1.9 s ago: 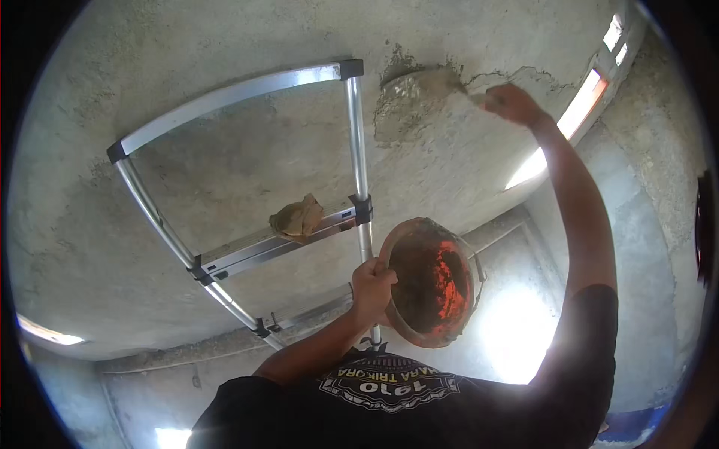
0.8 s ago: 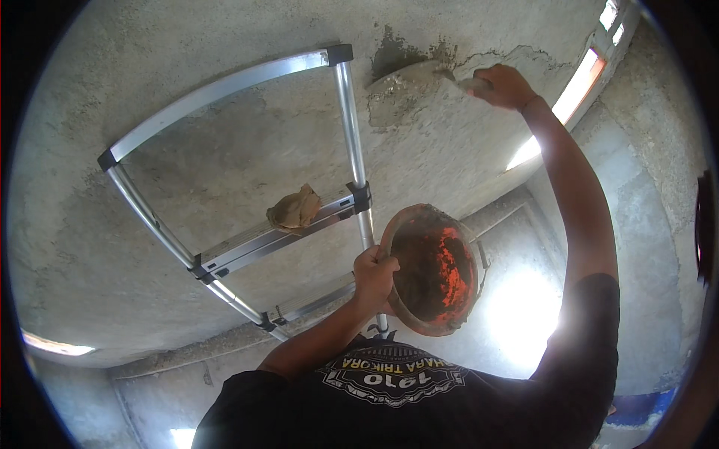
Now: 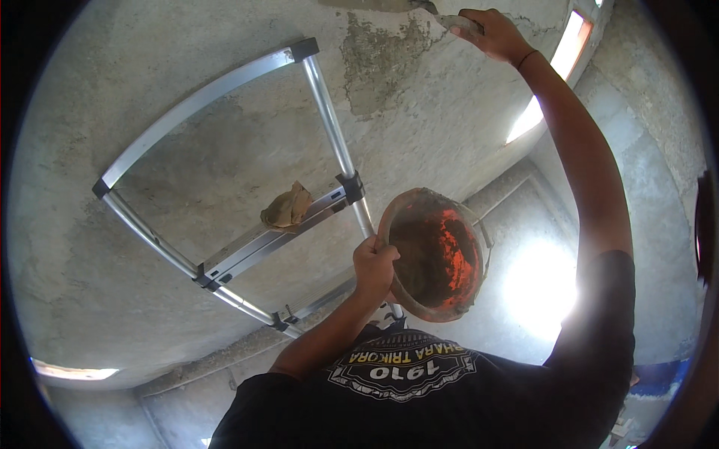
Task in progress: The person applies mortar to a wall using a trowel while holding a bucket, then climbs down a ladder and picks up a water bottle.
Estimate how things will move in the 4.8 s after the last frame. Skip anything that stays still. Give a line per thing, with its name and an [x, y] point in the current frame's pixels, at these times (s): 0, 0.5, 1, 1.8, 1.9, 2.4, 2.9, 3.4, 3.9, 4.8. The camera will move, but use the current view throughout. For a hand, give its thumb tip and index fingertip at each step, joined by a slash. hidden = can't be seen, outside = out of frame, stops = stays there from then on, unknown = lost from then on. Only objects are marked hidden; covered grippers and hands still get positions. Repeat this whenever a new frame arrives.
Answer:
orange mortar bucket: [429, 255] [428, 258] [428, 260] [433, 256] [437, 254] [454, 250] [459, 235] [454, 224] [445, 223] [446, 233]
pointed masonry trowel: [399, 4] [405, 63] [405, 74] [518, 178] [518, 223] [489, 263] [474, 228] [459, 240] [443, 239] [479, 232]
left hand: [394, 250]/[392, 252] [391, 257]/[393, 251] [392, 258]/[394, 253] [405, 252]/[402, 253] [413, 254]/[406, 258] [426, 245]/[421, 244] [417, 236]/[422, 223] [412, 245]/[418, 230] [408, 253]/[411, 238] [408, 236]/[409, 227]
right hand: [456, 38]/[462, 27] [449, 74]/[457, 62] [449, 90]/[465, 83] [516, 238]/[513, 243] [510, 281]/[505, 287] [496, 320]/[511, 308] [482, 285]/[489, 264] [462, 293]/[467, 279] [442, 294]/[452, 281] [489, 285]/[502, 270]

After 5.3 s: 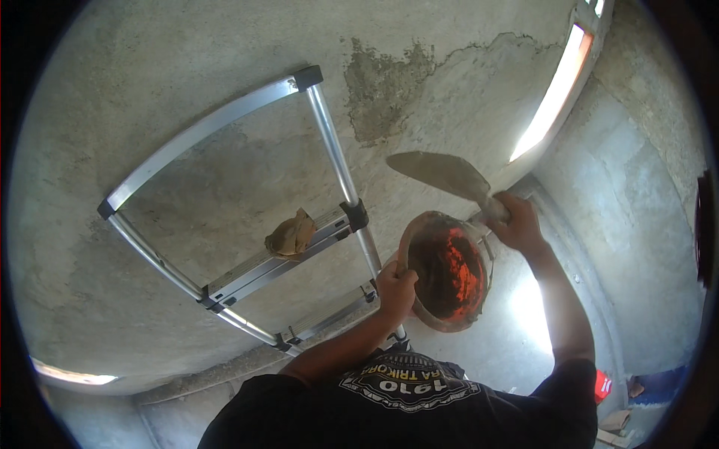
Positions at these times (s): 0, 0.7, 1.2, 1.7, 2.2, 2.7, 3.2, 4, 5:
orange mortar bucket: [442, 272] [438, 281] [439, 284] [437, 288] [437, 289] [437, 288] [436, 290] [435, 291] [434, 297]
pointed masonry trowel: [455, 180] [406, 80] [420, 98] [414, 54] [403, 116] [428, 27] [419, 51] [439, 19] [388, 98]
left hand: [411, 274]/[410, 274] [411, 286]/[407, 292] [410, 290]/[405, 294] [409, 290]/[406, 293] [410, 293]/[405, 297] [411, 292]/[404, 297] [408, 295]/[404, 298] [408, 296]/[402, 299] [413, 300]/[405, 305]
right hand: [482, 220]/[492, 202] [459, 92]/[472, 85] [459, 124]/[464, 108] [456, 92]/[463, 79] [449, 126]/[456, 113] [461, 77]/[469, 70] [472, 73]/[473, 58] [480, 51]/[491, 46] [403, 142]/[410, 146]

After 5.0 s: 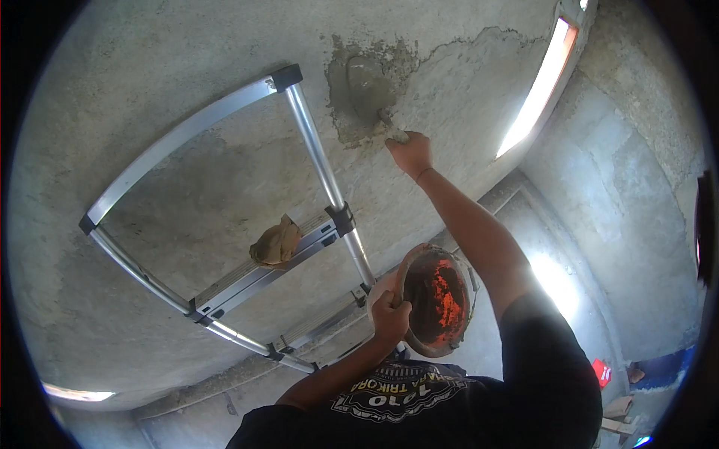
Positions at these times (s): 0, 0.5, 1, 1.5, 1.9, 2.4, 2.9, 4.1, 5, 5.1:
pointed masonry trowel: [372, 99] [404, 116] [391, 127] [358, 132] [374, 128] [366, 152] [346, 119] [382, 103] [384, 180] [401, 176]
right hand: [388, 143]/[396, 147] [388, 160]/[390, 171] [383, 173]/[387, 182] [370, 172]/[379, 177] [393, 167]/[399, 163] [399, 175]/[406, 172] [366, 159]/[374, 160] [395, 154]/[403, 156] [423, 191]/[430, 183] [440, 196]/[447, 190]

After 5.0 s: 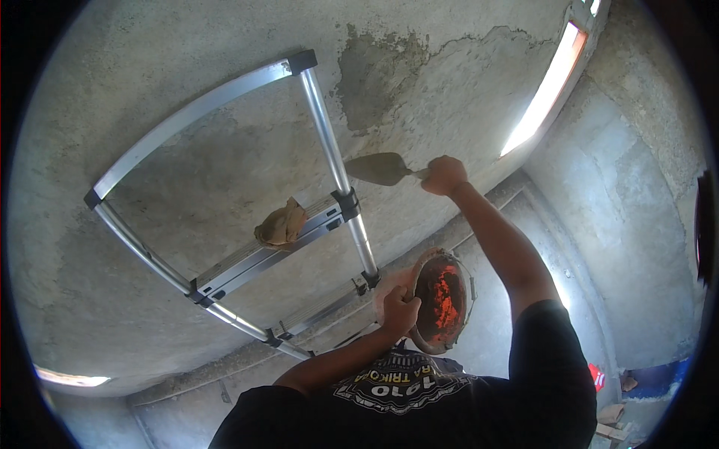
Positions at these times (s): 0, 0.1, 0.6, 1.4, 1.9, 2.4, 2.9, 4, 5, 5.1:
orange mortar bucket: [429, 301] [426, 301] [431, 290] [428, 255] [425, 258] [426, 257] [426, 253] [436, 268] [428, 265] [425, 263]
pointed masonry trowel: [388, 169] [405, 167] [523, 253] [450, 245] [441, 248] [438, 248] [433, 276] [455, 263] [476, 209] [482, 186]
left hand: [416, 300]/[408, 304] [413, 299]/[406, 303] [409, 289]/[408, 282] [393, 262]/[399, 247] [387, 266]/[394, 250] [387, 270]/[391, 264] [387, 277]/[389, 275] [403, 266]/[401, 263] [387, 256]/[386, 250] [385, 256]/[385, 249]
right hand: [426, 182]/[433, 175] [443, 188]/[450, 183] [502, 313]/[510, 302] [461, 303]/[464, 282] [448, 304]/[446, 281] [440, 300]/[441, 282] [446, 324]/[445, 307] [461, 322]/[477, 302] [482, 266]/[492, 249] [486, 248]/[497, 231]

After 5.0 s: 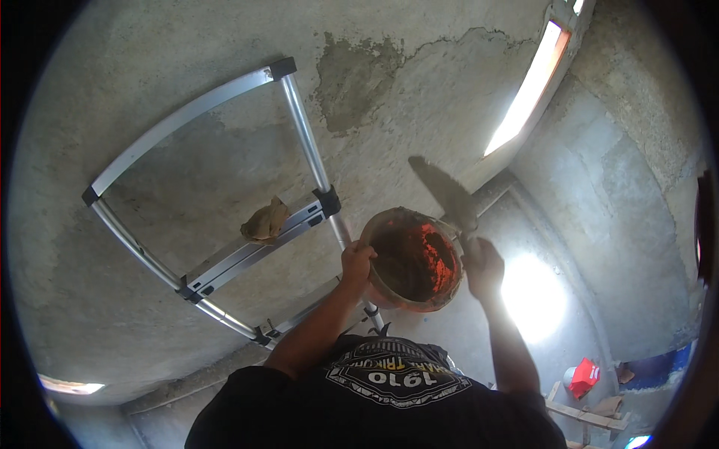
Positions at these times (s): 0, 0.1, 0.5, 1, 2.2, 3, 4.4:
pointed masonry trowel: [455, 203] [460, 181] [439, 84] [422, 54] [429, 9] [410, 28] [386, 97]
left hand: [371, 252]/[370, 247] [370, 253]/[369, 246] [366, 260]/[369, 251] [371, 259]/[373, 254] [375, 260]/[377, 257] [382, 262]/[383, 259] [381, 268]/[382, 266]
right hand: [464, 258]/[473, 242] [467, 240]/[476, 224] [459, 127]/[466, 114] [455, 84]/[459, 75] [478, 29]/[484, 20] [460, 49]/[467, 34] [430, 110]/[437, 94]

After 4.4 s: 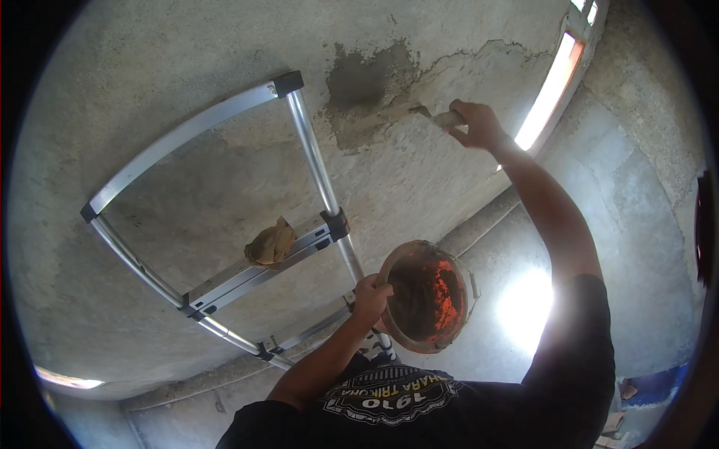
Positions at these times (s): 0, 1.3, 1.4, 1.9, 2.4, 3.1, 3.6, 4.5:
pointed masonry trowel: [401, 112] [393, 122] [394, 97] [388, 127] [376, 157] [386, 109] [387, 181] [466, 302]
left hand: [389, 289]/[390, 287] [393, 290]/[394, 287] [393, 291]/[394, 288] [395, 292]/[395, 289] [396, 296]/[398, 293] [397, 294]/[397, 293] [397, 293]/[398, 291] [406, 290]/[401, 288]
right hand: [447, 128]/[454, 111] [416, 158]/[422, 160] [415, 139]/[416, 148] [414, 163]/[418, 164] [409, 175]/[415, 172] [408, 152]/[413, 151] [422, 192]/[434, 187] [482, 363]/[498, 349]

